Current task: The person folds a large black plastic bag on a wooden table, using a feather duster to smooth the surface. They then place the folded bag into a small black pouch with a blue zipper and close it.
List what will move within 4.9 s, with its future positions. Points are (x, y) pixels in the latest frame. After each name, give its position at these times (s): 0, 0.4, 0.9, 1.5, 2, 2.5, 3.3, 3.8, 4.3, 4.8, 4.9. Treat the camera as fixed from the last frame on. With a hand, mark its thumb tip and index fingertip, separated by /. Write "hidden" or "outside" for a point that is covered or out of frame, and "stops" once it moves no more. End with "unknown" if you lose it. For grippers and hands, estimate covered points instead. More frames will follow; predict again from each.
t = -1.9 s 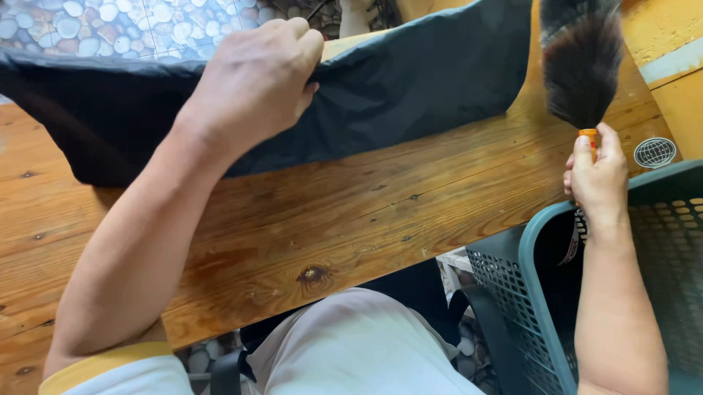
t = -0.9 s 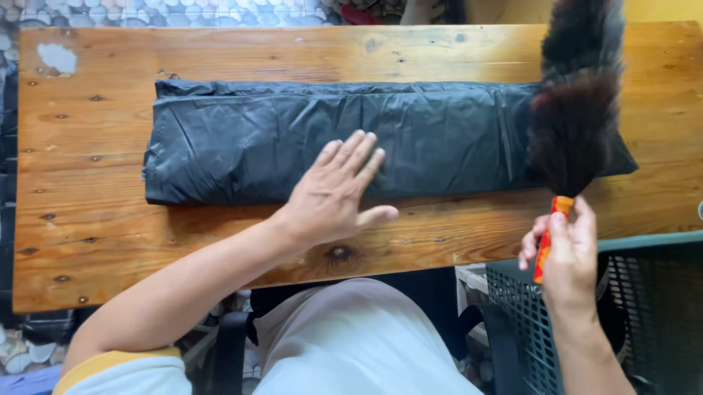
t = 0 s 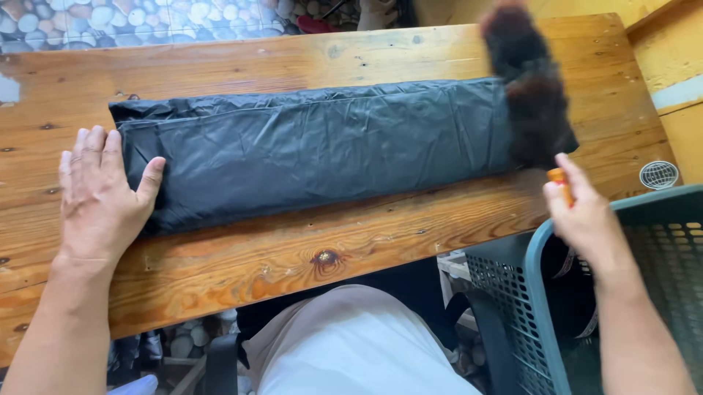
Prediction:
folded black plastic bag: (335, 148) (335, 147) (346, 147) (338, 142) (336, 141) (336, 140) (344, 150) (349, 144) (357, 145) stops
feather duster with orange handle: (536, 110) (615, 81) (612, 78) (612, 78) hidden hidden hidden hidden hidden hidden hidden
left hand: (160, 166)/(112, 135) (146, 169)/(102, 141) (233, 121)/(193, 84) (176, 105)/(162, 89) (31, 86)/(75, 80) (29, 85)/(77, 79) (36, 86)/(82, 81) (16, 92)/(43, 107) (97, 198)/(81, 198) (191, 196)/(148, 175) (188, 200)/(142, 174)
right hand: (549, 187)/(556, 157) (613, 136)/(631, 129) (486, 92)/(498, 60) (476, 93)/(477, 74) (491, 85)/(488, 73) (494, 88)/(486, 76) (175, 170)/(169, 128) (177, 175)/(169, 135) (176, 175)/(172, 134) (180, 170)/(177, 129) (182, 169)/(179, 129)

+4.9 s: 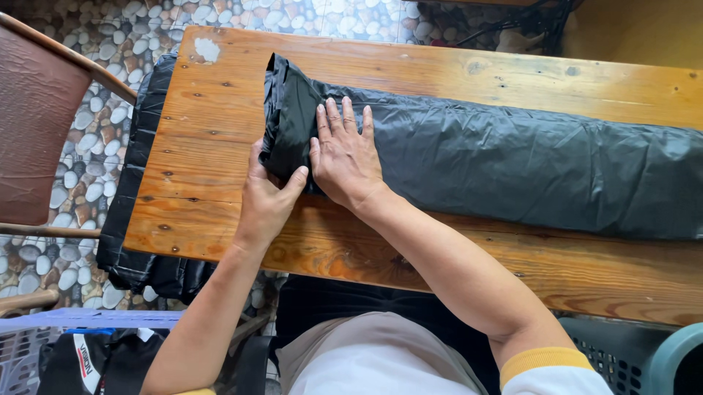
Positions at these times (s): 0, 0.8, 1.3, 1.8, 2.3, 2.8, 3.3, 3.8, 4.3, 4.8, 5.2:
folded black plastic bag: (483, 163) (512, 167) (519, 164) (519, 162) (512, 162) (510, 164) (520, 165) (538, 164) (549, 166) stops
left hand: (310, 169)/(285, 137) (322, 199)/(337, 149) (384, 127)/(379, 98) (384, 126)/(379, 91) (337, 125)/(314, 131) (341, 129)/(320, 131) (355, 168)/(331, 138) (389, 189)/(358, 142) (383, 194)/(373, 134) (384, 197)/(374, 136) (397, 201)/(402, 139)
right hand: (312, 144)/(320, 110) (352, 157)/(342, 119) (357, 184)/(350, 152) (365, 171)/(371, 141) (366, 172)/(370, 144) (369, 170)/(373, 140) (370, 167)/(373, 136) (393, 161)/(387, 138) (397, 160)/(406, 147) (429, 151)/(441, 115) (433, 156)/(440, 120)

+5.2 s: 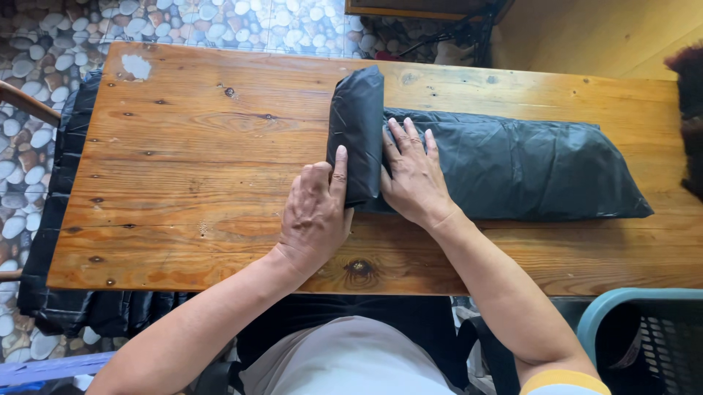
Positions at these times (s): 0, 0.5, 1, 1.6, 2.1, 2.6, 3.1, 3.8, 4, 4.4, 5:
folded black plastic bag: (478, 165) (478, 163) (476, 163) (469, 164) (461, 156) (462, 155) (460, 156) (461, 157) (457, 159) (452, 157) (446, 156)
left hand: (345, 208)/(342, 148) (349, 200)/(362, 156) (343, 203)/(358, 164) (339, 204)/(352, 166) (330, 208)/(341, 162) (414, 141)/(385, 105) (407, 140)/(386, 109) (412, 154)/(411, 121) stops
right hand: (376, 162)/(379, 127) (392, 141)/(394, 142) (396, 150)/(404, 115) (386, 151)/(386, 122) (376, 145)/(376, 115) (376, 150)/(378, 111) (421, 119)/(420, 96) (435, 147)/(435, 118) (508, 115)/(493, 98) (605, 113)/(564, 102) (611, 134)/(571, 115)

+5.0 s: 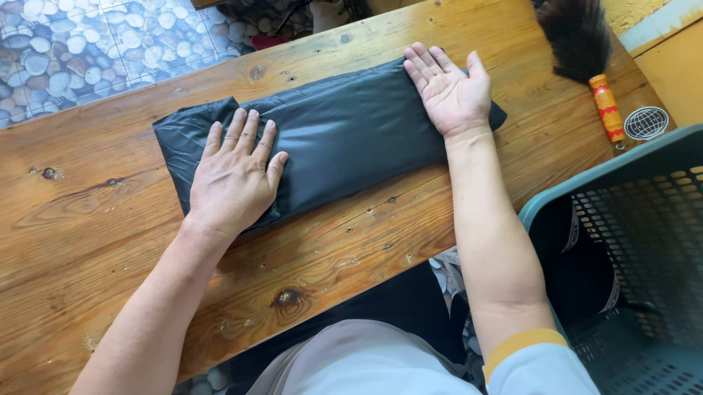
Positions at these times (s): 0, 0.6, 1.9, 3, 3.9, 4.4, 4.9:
left hand: (285, 156)/(272, 120) (287, 156)/(273, 120) (285, 156)/(273, 121) (378, 131)/(358, 92) (377, 132)/(357, 94) (377, 132)/(357, 93) (379, 130)/(366, 93)
right hand: (473, 53)/(433, 46) (509, 53)/(468, 41) (378, 116)/(395, 74) (379, 117)/(395, 74) (500, 69)/(480, 56) (381, 112)/(396, 76) (380, 114)/(396, 79)

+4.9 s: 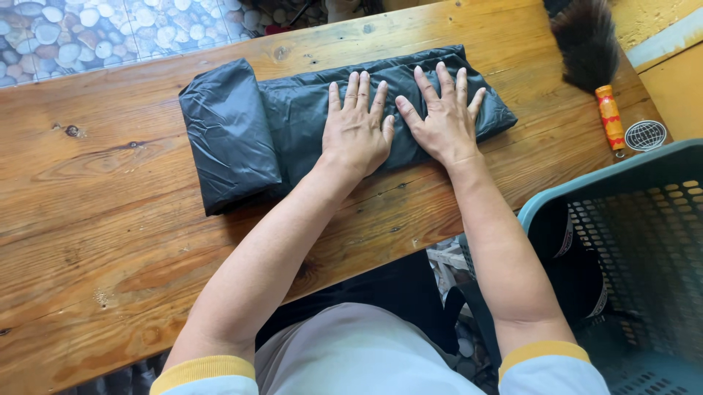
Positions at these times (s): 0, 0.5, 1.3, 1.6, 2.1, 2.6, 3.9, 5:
folded black plastic bag: (337, 126) (339, 124) (340, 124) (343, 121) (351, 115) (320, 119) (284, 130) (281, 131)
left hand: (395, 117)/(384, 81) (392, 117)/(383, 80) (392, 117)/(374, 77) (393, 116)/(374, 76) (384, 115)/(372, 73) (382, 119)/(366, 78) (270, 201)/(244, 134) (282, 193)/(272, 136)
right hand: (398, 101)/(415, 69) (472, 113)/(471, 111) (451, 141)/(455, 150) (418, 138)/(424, 140) (393, 148)/(407, 126) (394, 151)/(407, 126) (377, 166)/(346, 130) (379, 165)/(342, 130)

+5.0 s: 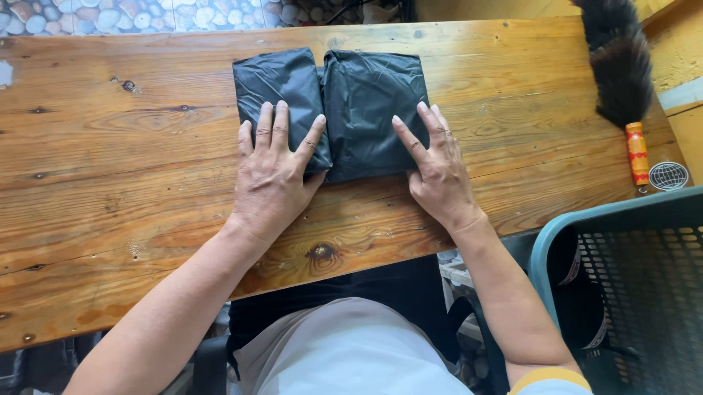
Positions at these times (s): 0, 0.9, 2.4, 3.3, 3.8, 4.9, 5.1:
left hand: (320, 176)/(324, 118) (322, 156)/(301, 103) (324, 178)/(319, 122) (323, 178)/(318, 122) (331, 165)/(314, 116) stops
right hand: (417, 163)/(390, 123) (416, 159)/(414, 110) (415, 168)/(412, 110) (426, 163)/(409, 112) (418, 163)/(398, 117) (409, 87)/(399, 101) (400, 93)/(396, 109)

